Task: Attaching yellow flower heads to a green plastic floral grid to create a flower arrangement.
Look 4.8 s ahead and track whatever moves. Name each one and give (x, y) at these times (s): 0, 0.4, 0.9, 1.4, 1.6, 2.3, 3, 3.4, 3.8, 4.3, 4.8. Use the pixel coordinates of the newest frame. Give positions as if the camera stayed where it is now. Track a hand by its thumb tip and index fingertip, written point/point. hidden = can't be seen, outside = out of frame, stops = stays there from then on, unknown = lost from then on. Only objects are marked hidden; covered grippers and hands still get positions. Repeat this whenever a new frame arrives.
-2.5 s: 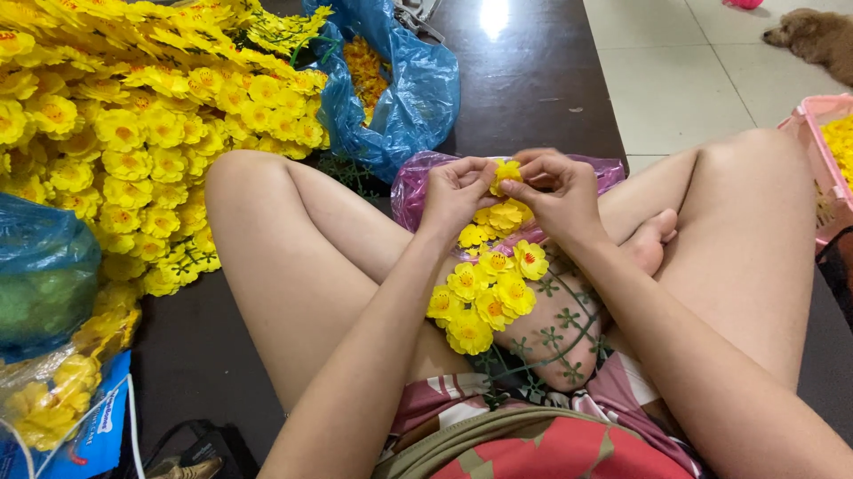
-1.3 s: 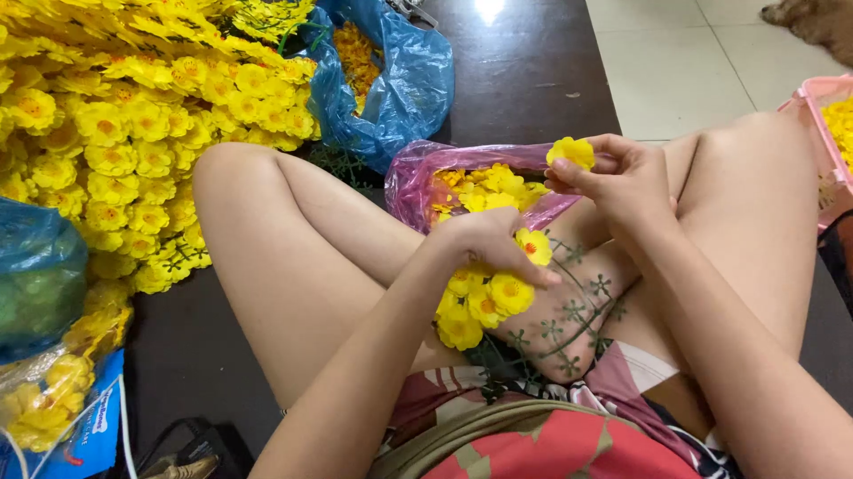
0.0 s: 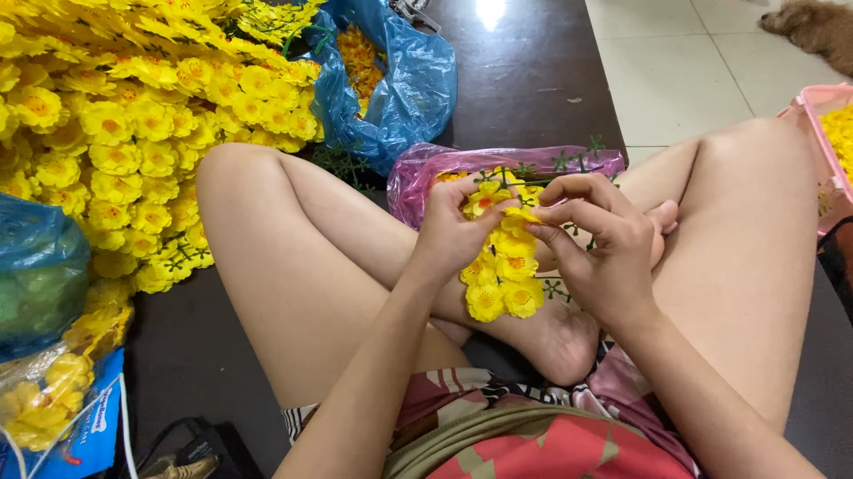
green plastic grid with yellow flowers: (517, 246) (518, 251) (523, 261) (531, 272) (526, 288) (514, 327) stops
yellow flower head: (522, 216) (528, 215) (529, 217) (537, 223) (535, 238) (529, 280) stops
left hand: (513, 206)/(510, 183) (513, 210)/(517, 184) (514, 221)/(520, 201) (529, 224)/(520, 212) (508, 243)/(502, 230) (430, 223)/(422, 219) (469, 215)/(473, 212) (469, 214)/(473, 204) (481, 198)/(480, 183) (495, 188)/(471, 177) (479, 186)/(469, 179)
right hand: (526, 219)/(533, 214) (531, 216)/(535, 218) (530, 218)/(534, 222) (548, 217)/(554, 206) (546, 192)/(554, 173) (453, 174)/(468, 182) (507, 179)/(509, 172) (512, 185)/(510, 176) (504, 195)/(502, 182) (500, 184)/(506, 184) (509, 186)/(508, 171)

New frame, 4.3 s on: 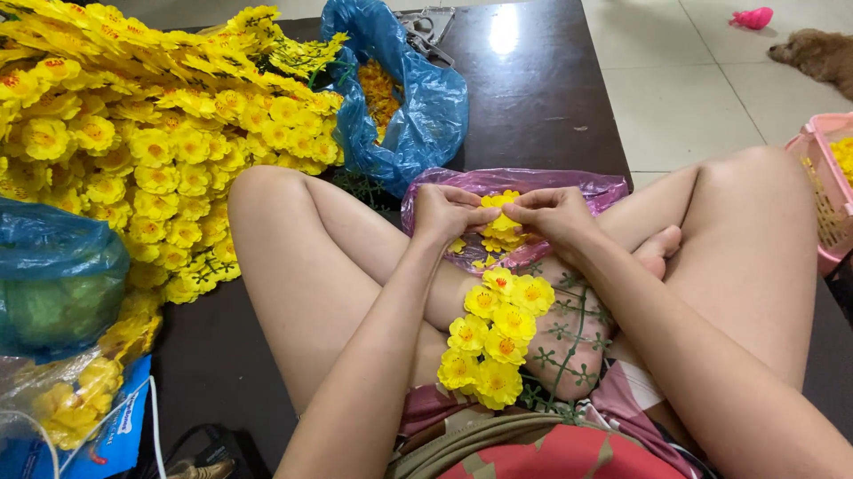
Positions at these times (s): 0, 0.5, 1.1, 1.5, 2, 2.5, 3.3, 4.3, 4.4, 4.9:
left hand: (499, 209)/(478, 198) (485, 206)/(476, 200) (494, 207)/(484, 197) (492, 202)/(483, 193) (490, 198)/(492, 193) (489, 204)/(481, 198) (481, 201)/(485, 200) (485, 195)/(479, 189) stops
right hand: (504, 205)/(511, 205) (513, 207)/(512, 193) (506, 196)/(500, 206) (498, 203)/(501, 205) (502, 201)/(506, 201) (496, 203)/(498, 202) (496, 204)/(498, 201) (499, 203)/(494, 189) (499, 200)/(494, 187) (491, 215)/(495, 204)

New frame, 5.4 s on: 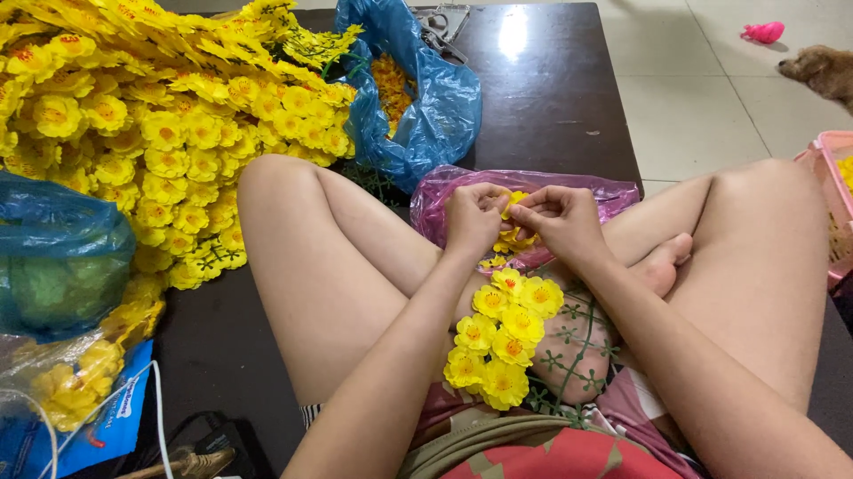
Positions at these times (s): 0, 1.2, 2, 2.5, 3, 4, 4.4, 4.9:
yellow flower head: (513, 206) (524, 204) (517, 205) (507, 201) (526, 197) (574, 191) (592, 185) (586, 183)
left hand: (503, 196)/(507, 190) (514, 205)/(528, 189) (522, 222)/(509, 198) (519, 211)/(492, 191) (514, 201)/(496, 190) (499, 225)/(505, 214) (514, 214)/(514, 204) (480, 217)/(492, 201)
right hand: (511, 209)/(518, 205) (510, 202)/(526, 178) (515, 204)/(515, 206) (516, 192)/(510, 202) (525, 190)/(518, 191) (566, 178)/(566, 179) (586, 170)/(585, 173) (571, 171)/(573, 174)

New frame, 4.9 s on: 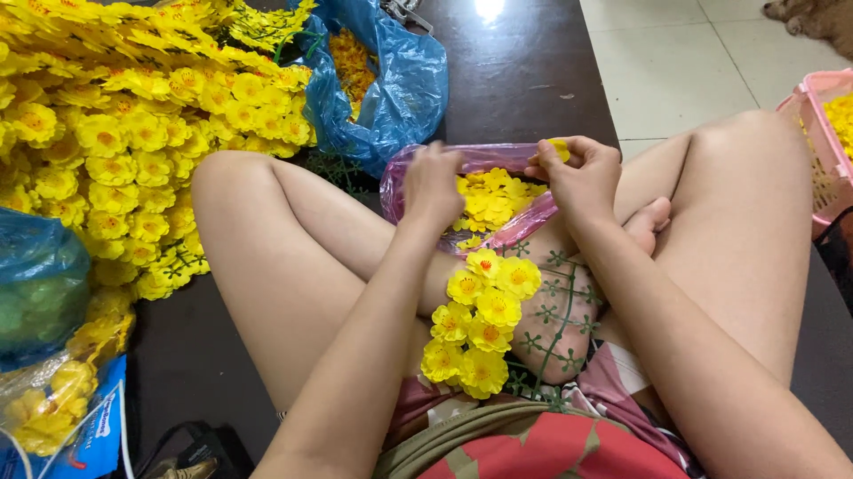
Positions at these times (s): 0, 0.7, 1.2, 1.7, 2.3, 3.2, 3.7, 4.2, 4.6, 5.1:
yellow flower head: (554, 150) (522, 161) (513, 164) (520, 170) (500, 171) (487, 178) (491, 177) (521, 157) (528, 159) (486, 177)
left hand: (450, 195)/(461, 178) (488, 171)/(489, 171) (491, 162)/(494, 169) (481, 161)/(484, 156) (466, 166)/(461, 161) (475, 166)/(479, 162) (489, 167)/(493, 158) (458, 170)/(462, 166) (486, 233)/(493, 210) (471, 170)/(465, 165)
right hand: (538, 139)/(541, 141) (500, 170)/(513, 146) (493, 176)/(507, 155) (492, 188)/(509, 164) (491, 175)/(491, 164) (485, 189)/(493, 173) (489, 176)/(504, 166) (507, 152)/(513, 147) (525, 156)/(533, 145) (486, 178)/(491, 162)

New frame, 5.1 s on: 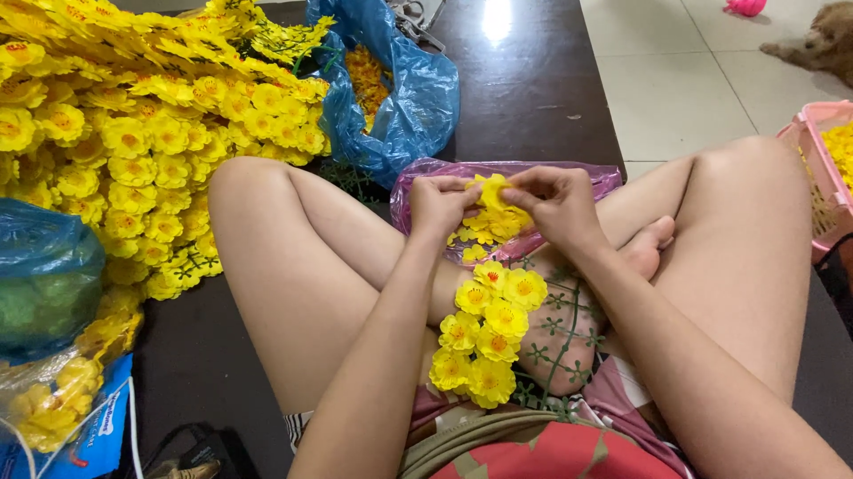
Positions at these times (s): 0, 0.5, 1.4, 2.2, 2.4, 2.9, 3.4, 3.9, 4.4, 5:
green plastic grid with yellow flowers: (512, 334) (512, 334) (512, 334) (512, 334) (512, 334) (512, 334) (512, 334) (510, 334) (517, 314) (509, 295)
yellow flower head: (525, 289) (525, 289) (525, 289) (525, 289) (525, 289) (525, 289) (525, 289) (525, 289) (523, 270) (526, 262)
yellow flower head: (496, 192) (499, 193) (500, 185) (501, 192) (501, 193) (507, 185) (510, 180) (517, 179) (517, 206) (504, 218)
left hand: (481, 185)/(475, 180) (493, 184)/(479, 182) (489, 179)/(492, 169) (494, 182)/(497, 177) (493, 183)/(496, 177) (492, 178)/(495, 166) (493, 177)/(485, 166) (503, 260)/(500, 260) (499, 255)/(499, 240) (486, 232)/(491, 216)
right hand: (497, 193)/(502, 178) (505, 197)/(513, 186) (501, 189)/(506, 181) (501, 196)/(508, 186) (505, 195)/(511, 189) (505, 184)/(527, 156) (503, 184)/(518, 163) (508, 180)/(514, 167) (504, 203)/(512, 192) (492, 218)/(499, 204)

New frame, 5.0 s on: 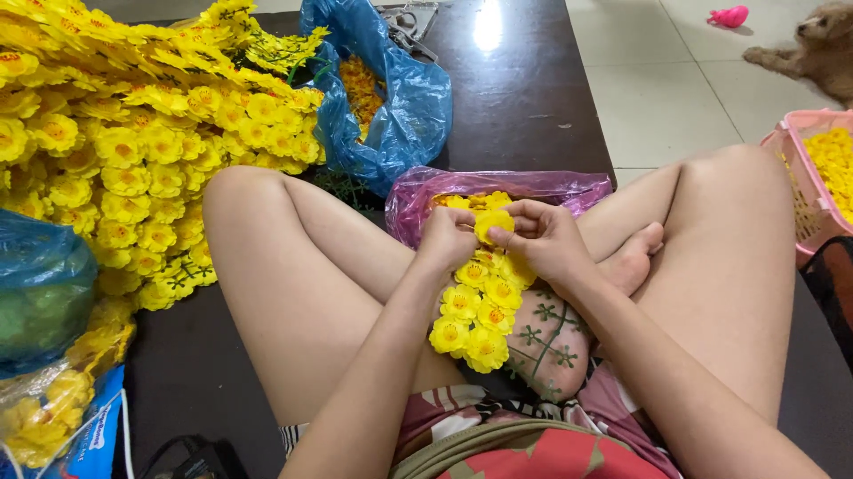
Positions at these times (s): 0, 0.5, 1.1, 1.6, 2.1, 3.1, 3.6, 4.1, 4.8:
green plastic grid with yellow flowers: (501, 303) (504, 298) (504, 300) (504, 300) (500, 300) (498, 299) (500, 309) (529, 336) (523, 334)
yellow flower head: (517, 270) (520, 265) (522, 266) hidden hidden hidden (514, 275) (531, 293) (525, 294)
yellow flower head: (494, 228) (498, 232) (502, 232) (501, 232) (499, 234) (496, 241) (490, 247) (491, 271) (491, 269)
left hand: (477, 241)/(482, 225) (485, 229)/(492, 215) (479, 230)/(493, 216) (482, 235)/(487, 215) (488, 236)/(490, 214) (473, 245)/(493, 227) (437, 205)/(445, 203) (440, 212)/(438, 210) (479, 205)/(483, 198)
right hand: (483, 228)/(489, 214) (498, 231)/(509, 224) (502, 232)/(511, 224) (502, 231)/(510, 223) (502, 232)/(506, 222) (498, 239)/(507, 232) (495, 236)/(500, 223) (487, 265)/(484, 255) (518, 236)/(505, 210)

